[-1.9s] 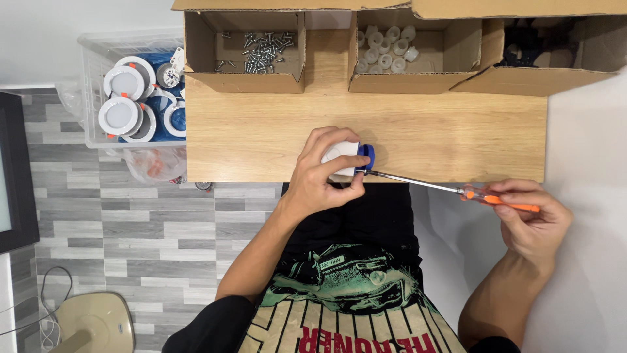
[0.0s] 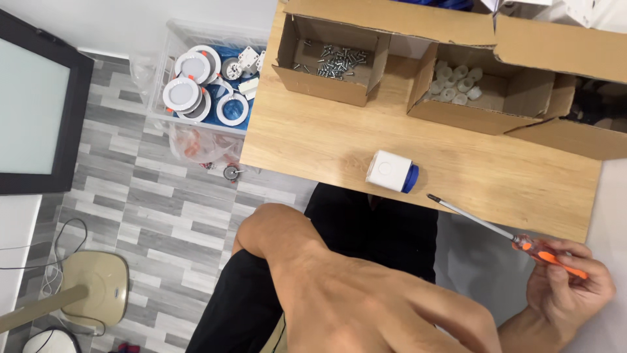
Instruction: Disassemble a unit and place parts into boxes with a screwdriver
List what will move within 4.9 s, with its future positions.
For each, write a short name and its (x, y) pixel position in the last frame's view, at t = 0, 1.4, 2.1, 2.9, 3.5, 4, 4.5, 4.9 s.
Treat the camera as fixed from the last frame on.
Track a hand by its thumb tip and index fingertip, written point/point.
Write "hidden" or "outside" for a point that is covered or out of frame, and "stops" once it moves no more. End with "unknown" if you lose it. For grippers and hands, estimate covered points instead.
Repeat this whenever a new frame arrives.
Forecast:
orange-handled screwdriver: (509, 236) (494, 226) (482, 221) stops
left hand: (329, 314)/(335, 332) (405, 184)/(399, 173) (402, 182)/(414, 175) stops
right hand: (555, 268)/(561, 261) (546, 251)/(553, 246) (532, 244)/(532, 235) (512, 247)/(520, 231) (510, 246)/(527, 234) (510, 243)/(525, 236) (515, 239)/(524, 229) (521, 236)/(518, 223)

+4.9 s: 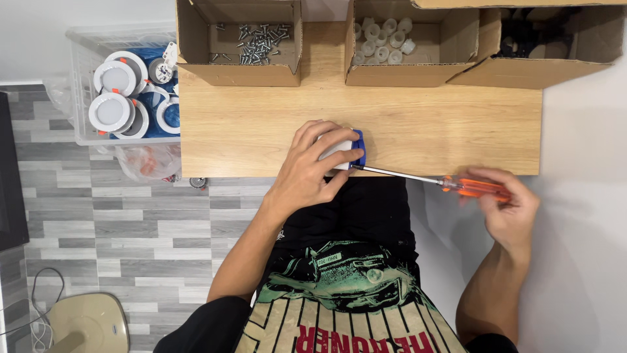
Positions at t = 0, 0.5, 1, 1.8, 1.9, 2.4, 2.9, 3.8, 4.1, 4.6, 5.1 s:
orange-handled screwdriver: (437, 181) (439, 181) (437, 179) (439, 179) (439, 180) (443, 180) (444, 182) (453, 175) (458, 165) stops
right hand: (478, 188)/(473, 176) (464, 199)/(477, 184) (466, 193)/(477, 186) (468, 194)/(482, 173) (481, 180)/(479, 168) (475, 196)/(490, 187) (479, 192)/(496, 183) (502, 182)/(516, 166) (509, 157)/(513, 155) (497, 172)/(514, 155) (497, 176)/(515, 168)

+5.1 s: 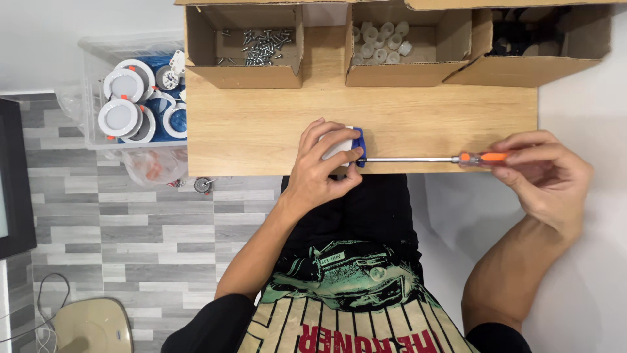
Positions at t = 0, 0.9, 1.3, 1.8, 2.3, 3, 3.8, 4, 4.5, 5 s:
orange-handled screwdriver: (458, 159) (478, 164) (459, 119) (439, 115) (435, 115) stops
white plastic socket housing: (338, 150) (337, 127) (340, 133) (340, 133) (340, 122) (310, 125) (328, 130) stops
blue socket with flip lid and black back: (360, 146) (362, 137) (361, 142) (361, 142) (350, 134) (330, 120) (355, 178) (357, 177) (359, 185) (303, 156)
black rubber gasket: hidden hidden hidden hidden hidden hidden (356, 180) (358, 180) (364, 188) (395, 186)
left hand: (352, 159)/(358, 155) (355, 162)/(356, 158) (294, 57)/(290, 57) (365, 132)/(345, 109) (381, 172)/(375, 132) (366, 154)/(339, 114) (318, 155)/(368, 159) (315, 167)/(366, 159) (329, 199)/(363, 167) (288, 178)/(305, 140)
right hand: (494, 169)/(511, 161) (515, 179)/(533, 183) (487, 134)/(501, 129) (461, 131)/(472, 124) (461, 131)/(469, 126) (457, 134)/(466, 129) (381, 181)/(387, 160) (376, 176)/(379, 163) (374, 174)/(377, 172) (434, 171)/(437, 176)

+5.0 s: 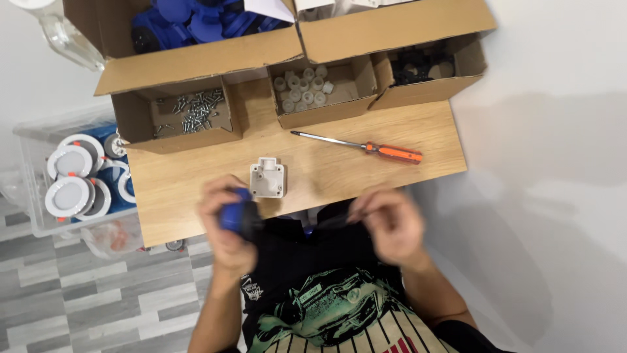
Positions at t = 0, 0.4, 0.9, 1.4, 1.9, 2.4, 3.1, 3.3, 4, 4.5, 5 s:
orange-handled screwdriver: (359, 145) (359, 145) (360, 145) (361, 152) (378, 58) (364, 49) (368, 54) (377, 49) (359, 50) (346, 57) (358, 45)
blue socket with flip lid and black back: (241, 215) (201, 167) (215, 50) (186, 73) (135, 41) (127, 25) (155, 20) (151, 2) (130, 3) outside outside
left hand: (226, 243)/(242, 199) (115, 193)/(204, 136) outside (59, 23)/(190, 57) outside/(166, 13) outside/(168, 14) outside/(198, 15) outside outside outside outside
right hand: (367, 201)/(369, 205) (476, 70)/(487, 49) (336, 145)/(340, 125) (337, 150)/(335, 142) (390, 29)/(371, 55) (330, 26)/(290, 58) (344, 29)/(296, 39) (343, 11)/(291, 24) (345, 14)/(266, 42) (311, 45)/(265, 39) (304, 25)/(275, 27)

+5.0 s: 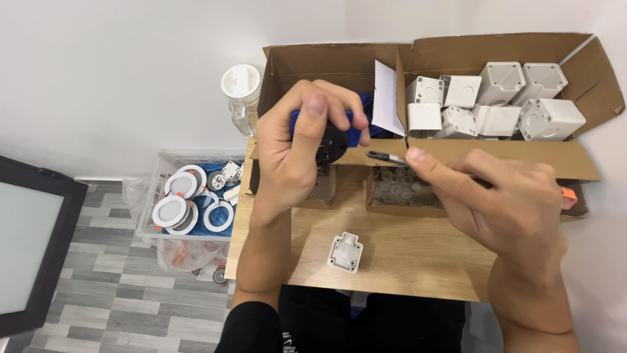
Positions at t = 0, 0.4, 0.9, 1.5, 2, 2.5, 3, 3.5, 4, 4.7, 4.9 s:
orange-handled screwdriver: (470, 176) (450, 180) (445, 177) (487, 158) (496, 175) (486, 179) (489, 173) (538, 134) (515, 157) (527, 183) (540, 170)
blue socket with flip lid and black back: (326, 135) (342, 142) (347, 140) (319, 112) (385, 130) (413, 150) (427, 155) (431, 157) (430, 151) (436, 157) (431, 143)
left hand: (321, 99)/(343, 129) (336, 105)/(358, 136) (334, 92)/(361, 131) (296, 113)/(326, 80) (403, 167)/(373, 90) (416, 175)/(436, 118) (408, 174)/(428, 113) (423, 181)/(440, 129) (424, 182)/(428, 111) (410, 169)/(433, 123) (422, 177)/(425, 115)
right hand: (430, 155)/(412, 155) (439, 159)/(387, 163) (433, 156)/(382, 161) (445, 141)/(441, 124) (450, 163)/(465, 128) (418, 191)/(441, 136) (430, 185)/(444, 127) (518, 117)/(512, 154) (441, 187)/(450, 127) (428, 197)/(473, 144) (455, 198)/(485, 118)

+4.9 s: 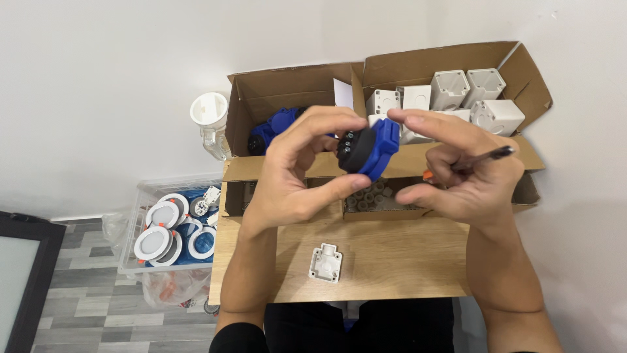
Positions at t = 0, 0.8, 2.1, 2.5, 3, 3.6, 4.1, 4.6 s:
orange-handled screwdriver: (465, 164) (463, 190) (382, 217) (344, 253) (352, 251) (418, 174) (426, 153) (428, 154)
white plastic socket housing: (325, 264) (325, 264) (325, 264) (320, 266) (324, 268) (348, 162) (356, 153) (369, 149)
blue socket with flip lid and black back: (369, 149) (367, 146) (277, 119) (271, 129) hidden hidden hidden hidden
left hand: (367, 180)/(361, 125) (359, 164)/(357, 116) (297, 131)/(291, 90) (276, 146)/(279, 121) (295, 121)/(285, 112) (318, 165)/(344, 113) (350, 181)/(338, 133) (352, 168)/(337, 155)
right hand: (401, 197)/(415, 123) (395, 147)/(397, 148) (341, 235)/(331, 209) (312, 282)/(306, 252) (331, 283)/(321, 255) (362, 179)/(368, 135) (367, 208)/(391, 114) (362, 194)/(396, 113)

